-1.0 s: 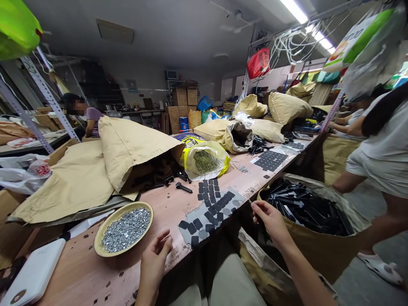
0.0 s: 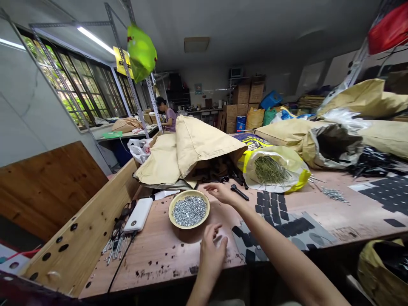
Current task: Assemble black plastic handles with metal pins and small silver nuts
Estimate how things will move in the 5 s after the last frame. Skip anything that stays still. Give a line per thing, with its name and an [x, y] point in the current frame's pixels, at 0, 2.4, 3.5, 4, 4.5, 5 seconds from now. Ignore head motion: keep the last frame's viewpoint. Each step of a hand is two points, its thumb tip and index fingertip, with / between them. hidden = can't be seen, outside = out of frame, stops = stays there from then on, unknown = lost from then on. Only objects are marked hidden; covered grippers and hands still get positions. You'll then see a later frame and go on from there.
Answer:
bunch of black plastic handles: hidden [223, 180] [233, 225] [241, 226] [246, 217] [231, 199]
left hand: [224, 238]/[223, 226] [224, 245]/[230, 238] [240, 234]/[231, 215] [254, 251]/[237, 205] [258, 232]/[257, 214] [242, 203]/[236, 197]
right hand: [209, 192]/[203, 190] [220, 182]/[220, 177] [231, 233]/[233, 211] [235, 232]/[239, 217] [236, 228]/[236, 217] [271, 183]/[265, 182]

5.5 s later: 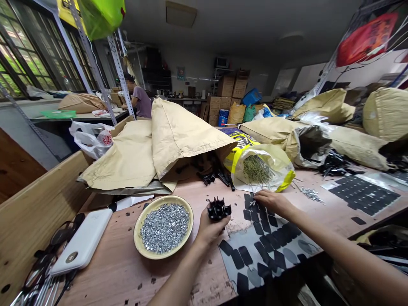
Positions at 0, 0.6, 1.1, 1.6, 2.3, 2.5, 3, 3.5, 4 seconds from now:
bunch of black plastic handles: [219, 209] [215, 208] [218, 208] [218, 207] [207, 202] [227, 211] [209, 188] [211, 198] [222, 252]
thin metal pin: [254, 201] [256, 202] [255, 191] [256, 193] [238, 211] [248, 211] [256, 205] [251, 210] [244, 231]
left hand: [232, 217]/[223, 205] [225, 214]/[217, 204] [225, 219]/[219, 207] [225, 217]/[219, 205] [223, 208]/[212, 196] [235, 224]/[226, 204] [227, 195]/[217, 190] [229, 211]/[216, 197] [245, 268]/[222, 242]
right hand: [260, 199]/[253, 200] [267, 205]/[261, 207] [263, 193]/[260, 196] [264, 198]/[263, 199] [243, 221]/[242, 220] [248, 219]/[247, 218] [259, 215]/[256, 213] [262, 216]/[257, 213] [232, 259]/[237, 262]

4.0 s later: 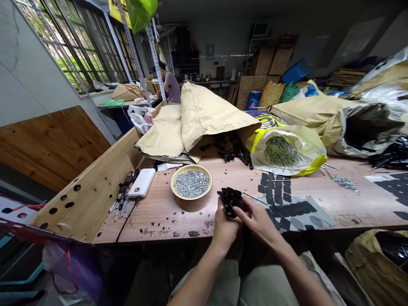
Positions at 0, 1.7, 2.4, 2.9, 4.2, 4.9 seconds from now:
bunch of black plastic handles: [231, 201] hidden [146, 211] [146, 210] [245, 194] [230, 184]
black plastic handle: hidden [219, 163] [192, 158] [217, 162] hidden hidden
thin metal pin: [254, 198] [278, 181] [278, 181] [278, 181] [278, 181] [249, 197]
right hand: [237, 205]/[242, 210] [214, 166]/[216, 167] [191, 161]/[194, 162] [212, 163]/[215, 165] [251, 205]/[253, 195] [257, 199]/[257, 199]

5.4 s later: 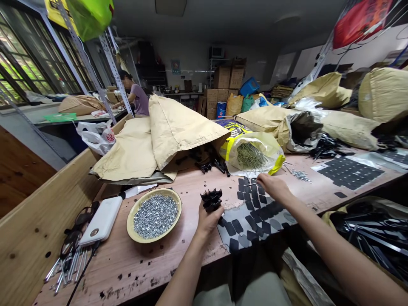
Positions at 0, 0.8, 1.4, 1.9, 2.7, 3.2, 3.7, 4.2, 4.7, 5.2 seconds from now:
bunch of black plastic handles: [211, 201] [214, 202] [219, 205] [218, 206] [214, 205] [215, 203] [215, 203] [220, 207] [220, 205] [214, 203]
thin metal pin: [252, 184] [243, 179] [232, 194] [224, 190] [220, 195] hidden hidden hidden hidden hidden
thin metal pin: hidden hidden hidden hidden hidden hidden [244, 175] [215, 189] [229, 193] hidden
right hand: [256, 183]/[258, 185] [250, 177]/[247, 180] [228, 191]/[229, 192] [222, 192]/[222, 188] [219, 206]/[213, 201] [242, 167]/[250, 169] [241, 170]/[246, 170] [218, 198]/[217, 198] [228, 203]/[226, 202] [230, 206]/[232, 190]

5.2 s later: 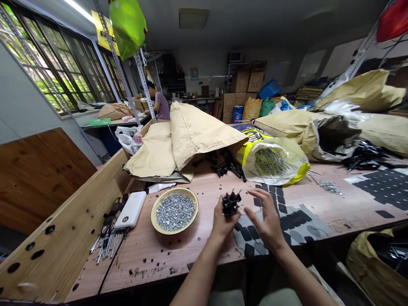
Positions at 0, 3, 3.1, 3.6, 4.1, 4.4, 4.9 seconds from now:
bunch of black plastic handles: [230, 204] [247, 203] [253, 212] [248, 210] [268, 217] [252, 202] [252, 199]
left hand: [240, 211]/[232, 200] [279, 210]/[263, 199] [281, 212]/[264, 201] [277, 222]/[256, 200] [293, 226]/[272, 204] [291, 221]/[272, 205] [286, 220]/[271, 206]
right hand: [247, 208]/[249, 193] [256, 196]/[253, 193] [256, 196]/[254, 193] [259, 202]/[255, 200] [260, 204]/[257, 203] stops

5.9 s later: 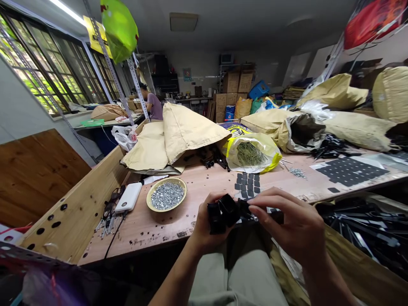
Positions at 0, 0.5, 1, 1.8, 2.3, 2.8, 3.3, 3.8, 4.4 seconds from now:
bunch of black plastic handles: [226, 212] [228, 226] [226, 227] [206, 194] [199, 182] [226, 172] [228, 176] stops
left hand: [234, 219]/[228, 198] [238, 233]/[232, 210] [235, 233]/[232, 210] unknown
right hand: [254, 209]/[251, 206] [260, 230]/[258, 229] [259, 229]/[256, 227] [259, 227]/[258, 210] [264, 218]/[257, 215] [263, 232]/[260, 230] [259, 218]/[256, 216] [216, 180]/[217, 183] [221, 198]/[220, 195]

